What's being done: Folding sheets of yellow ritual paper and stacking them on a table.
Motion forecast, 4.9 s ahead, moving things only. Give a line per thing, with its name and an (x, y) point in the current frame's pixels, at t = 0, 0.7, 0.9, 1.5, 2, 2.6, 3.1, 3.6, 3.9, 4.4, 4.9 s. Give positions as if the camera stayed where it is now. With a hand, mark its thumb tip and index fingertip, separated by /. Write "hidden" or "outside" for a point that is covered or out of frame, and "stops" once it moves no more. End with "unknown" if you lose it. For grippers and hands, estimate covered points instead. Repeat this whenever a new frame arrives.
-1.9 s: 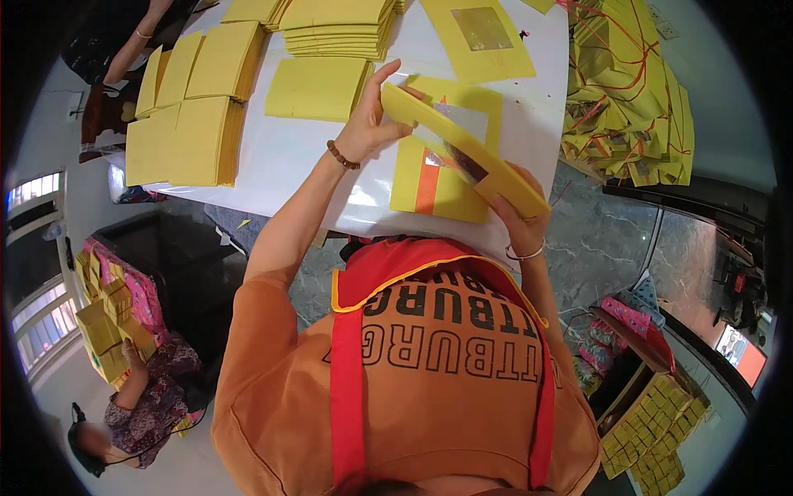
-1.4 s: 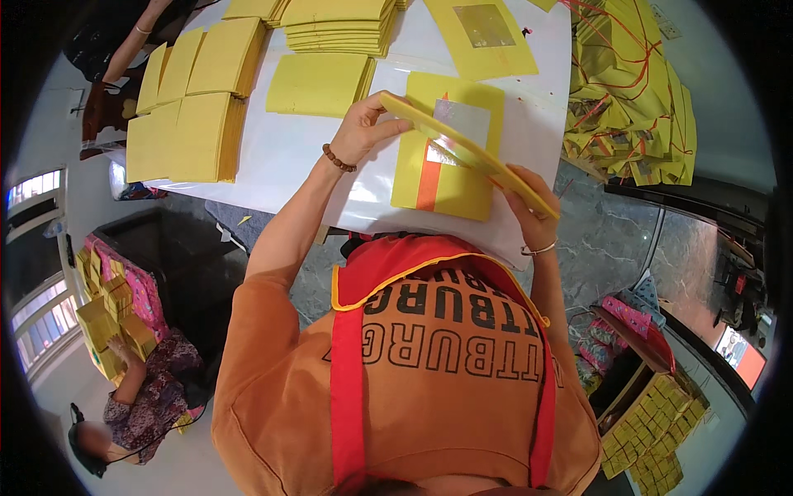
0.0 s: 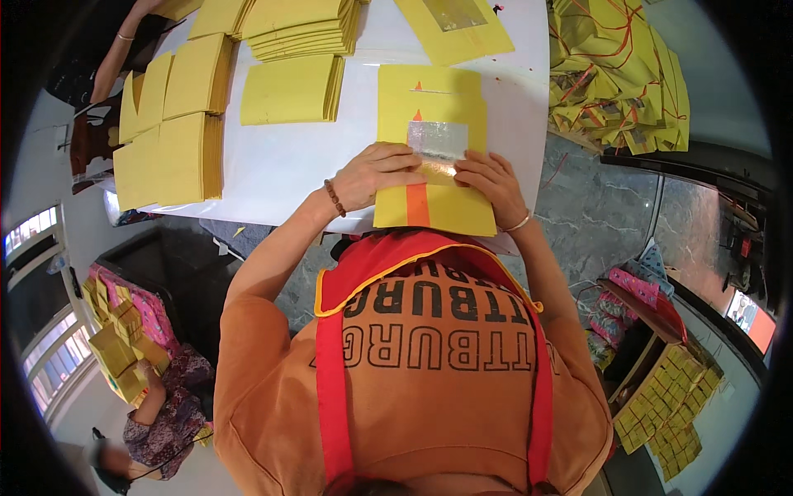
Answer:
yellow ritual paper sheaf with silver foil: (435, 164) (440, 155) (445, 145) (438, 130) (437, 122) (449, 109) (439, 149) (439, 146) (438, 136) (435, 131) (433, 129)
left hand: (401, 186)/(423, 175) (399, 187)/(429, 169) (400, 147)/(414, 97) (396, 114)/(368, 43) (374, 73)/(382, 71) (408, 150)/(430, 135) (396, 172)/(420, 158) (402, 163)/(399, 152) (397, 151)/(389, 146) (392, 137)/(380, 135) (392, 133)/(377, 110)
right hand: (467, 191)/(461, 175) (491, 185)/(487, 153) (499, 186)/(501, 132) (503, 174)/(497, 137) (495, 167)/(498, 131) (513, 148)/(515, 126) (498, 186)/(509, 160) (473, 174)/(470, 165) (473, 159)/(485, 138) (472, 147)/(485, 137) (470, 142)/(483, 135)

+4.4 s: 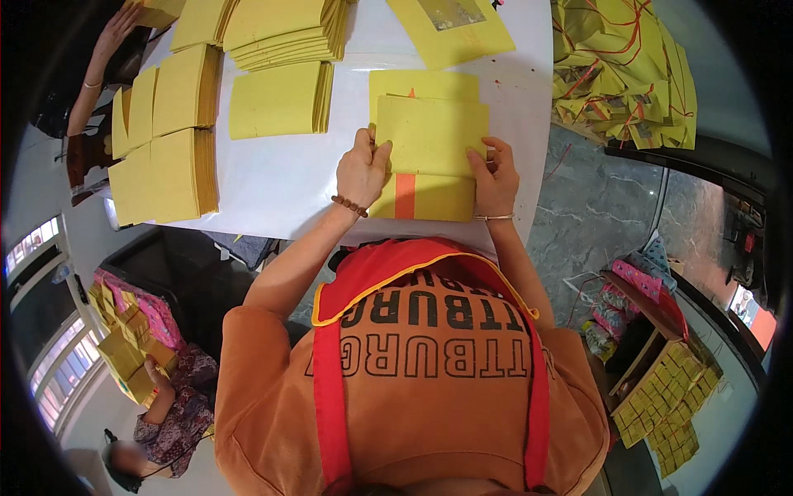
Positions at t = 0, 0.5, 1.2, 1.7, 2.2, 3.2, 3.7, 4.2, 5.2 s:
yellow ritual paper sheaf with silver foil: (431, 136) (429, 135) (429, 137) (423, 135) (426, 139) (435, 128) (281, 101) (290, 95) (275, 100)
left hand: (387, 144)/(375, 142) (386, 141)/(370, 116) (441, 160)/(445, 131) (417, 147)/(425, 113) (422, 179)/(433, 130) (424, 145)/(432, 122) (267, 118)/(275, 93) (283, 129)/(290, 96) (390, 211)/(398, 187)
right hand: (470, 153)/(484, 142) (468, 147)/(481, 139) (457, 157)/(474, 136) (405, 186)/(417, 145) (419, 187)/(429, 145) (527, 140)/(525, 109) (481, 163)/(482, 144) (479, 171)/(479, 155) (459, 178)/(457, 166)

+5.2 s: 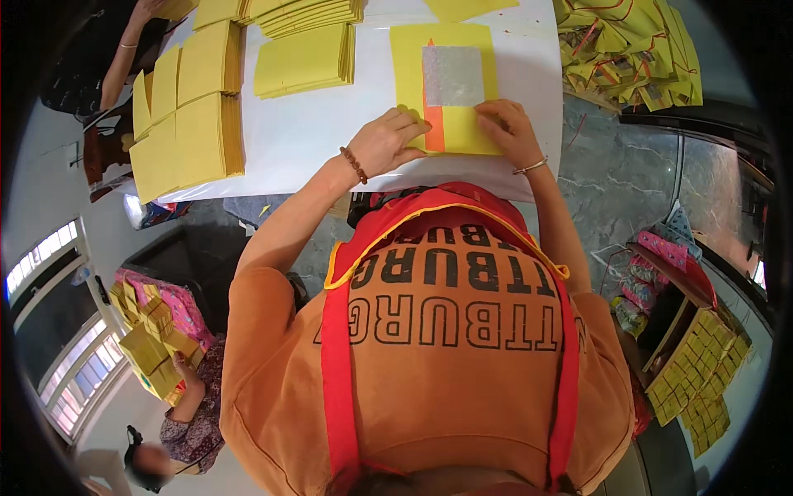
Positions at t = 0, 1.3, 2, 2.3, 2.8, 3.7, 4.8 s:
yellow ritual paper sheaf with silver foil: (445, 87) (447, 85) (451, 93) (448, 113) (445, 86) stops
left hand: (420, 154)/(426, 130) (414, 121)/(411, 113) (401, 120)/(421, 98) (404, 142)/(421, 124) (408, 98)/(401, 103) (417, 83)/(404, 63) (436, 92)/(433, 59)
right hand: (483, 121)/(480, 111) (482, 122)/(482, 108) (493, 124)/(490, 104) (492, 141)/(479, 128) (478, 97)/(484, 92) (477, 93)/(488, 83) (434, 108)/(441, 73)

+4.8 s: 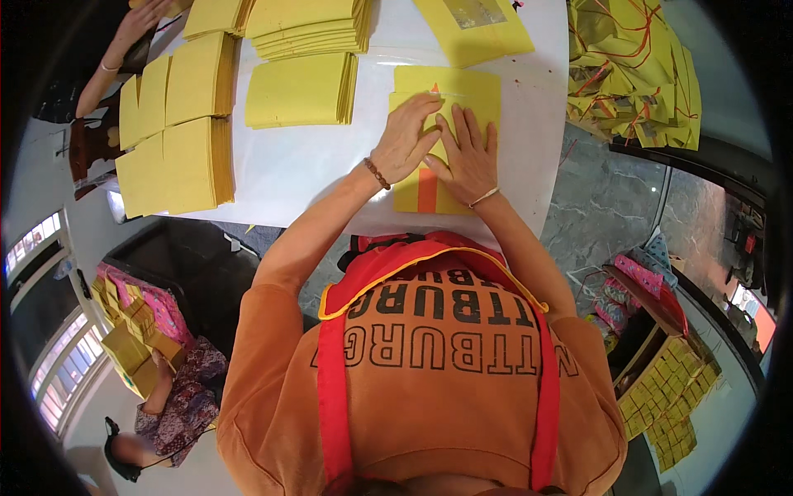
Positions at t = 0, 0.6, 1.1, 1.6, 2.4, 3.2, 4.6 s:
yellow ritual paper sheaf with silver foil: (444, 131) (442, 129) (363, 101) (309, 85) (304, 88) stops
left hand: (435, 141)/(436, 105) (434, 170)/(444, 131) (348, 119)/(368, 87) (296, 111)/(309, 81) (313, 129)/(305, 80) (415, 211)/(433, 186) (425, 207)/(438, 165)
right hand: (430, 155)/(441, 117) (442, 143)/(452, 108) (558, 139)/(540, 111) (513, 149)/(497, 130) (483, 169)/(483, 151) (499, 150)/(487, 139) (488, 170)/(484, 147)

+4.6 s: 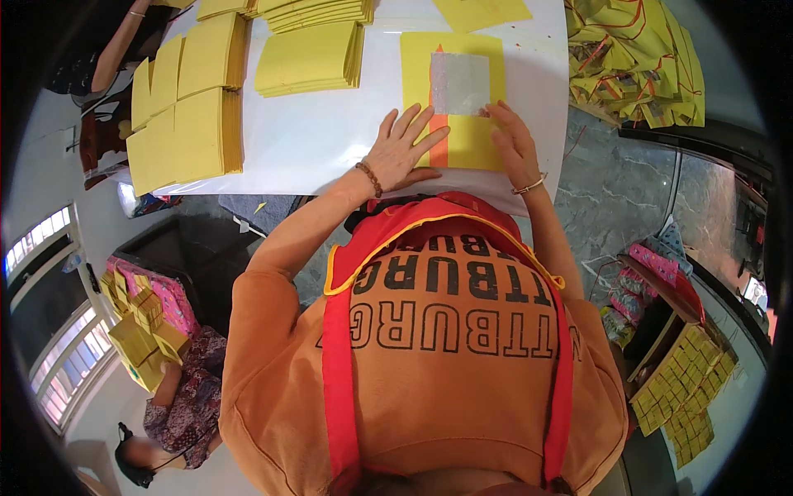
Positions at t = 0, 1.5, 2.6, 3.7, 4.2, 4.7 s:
left hand: (435, 172)/(447, 127) (425, 141)/(424, 140) (430, 131)/(413, 75) (409, 126)/(438, 111) (423, 151)/(433, 129) (420, 107)/(416, 108)
right hand: (497, 129)/(491, 108) (515, 123)/(481, 120) (481, 140)/(494, 104) (501, 137)/(492, 124) (493, 152)/(488, 141) (491, 116)/(503, 104)

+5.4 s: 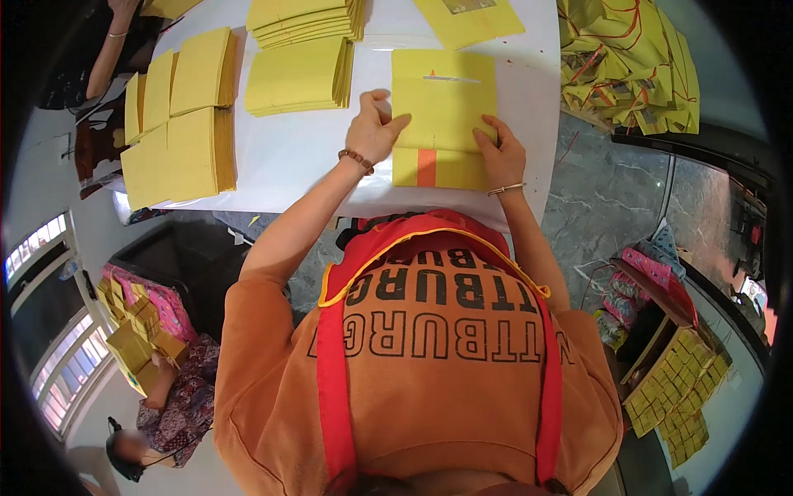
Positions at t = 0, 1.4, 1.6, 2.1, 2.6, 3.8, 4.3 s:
yellow ritual paper sheaf with silver foil: (445, 115) (444, 115) (443, 117) (442, 116) (296, 66) (297, 72) (293, 75)
left hand: (406, 120)/(387, 107) (434, 118)/(427, 80) (435, 134)/(430, 88) (445, 140)/(455, 116) (282, 87)/(292, 58) (307, 111)/(298, 69) (407, 180)/(419, 159)
right hand: (477, 133)/(485, 119) (428, 141)/(445, 104) (427, 143)/(443, 103) (512, 116)/(528, 91) (497, 141)/(508, 119) (465, 151)/(465, 136) (468, 146)/(467, 135)

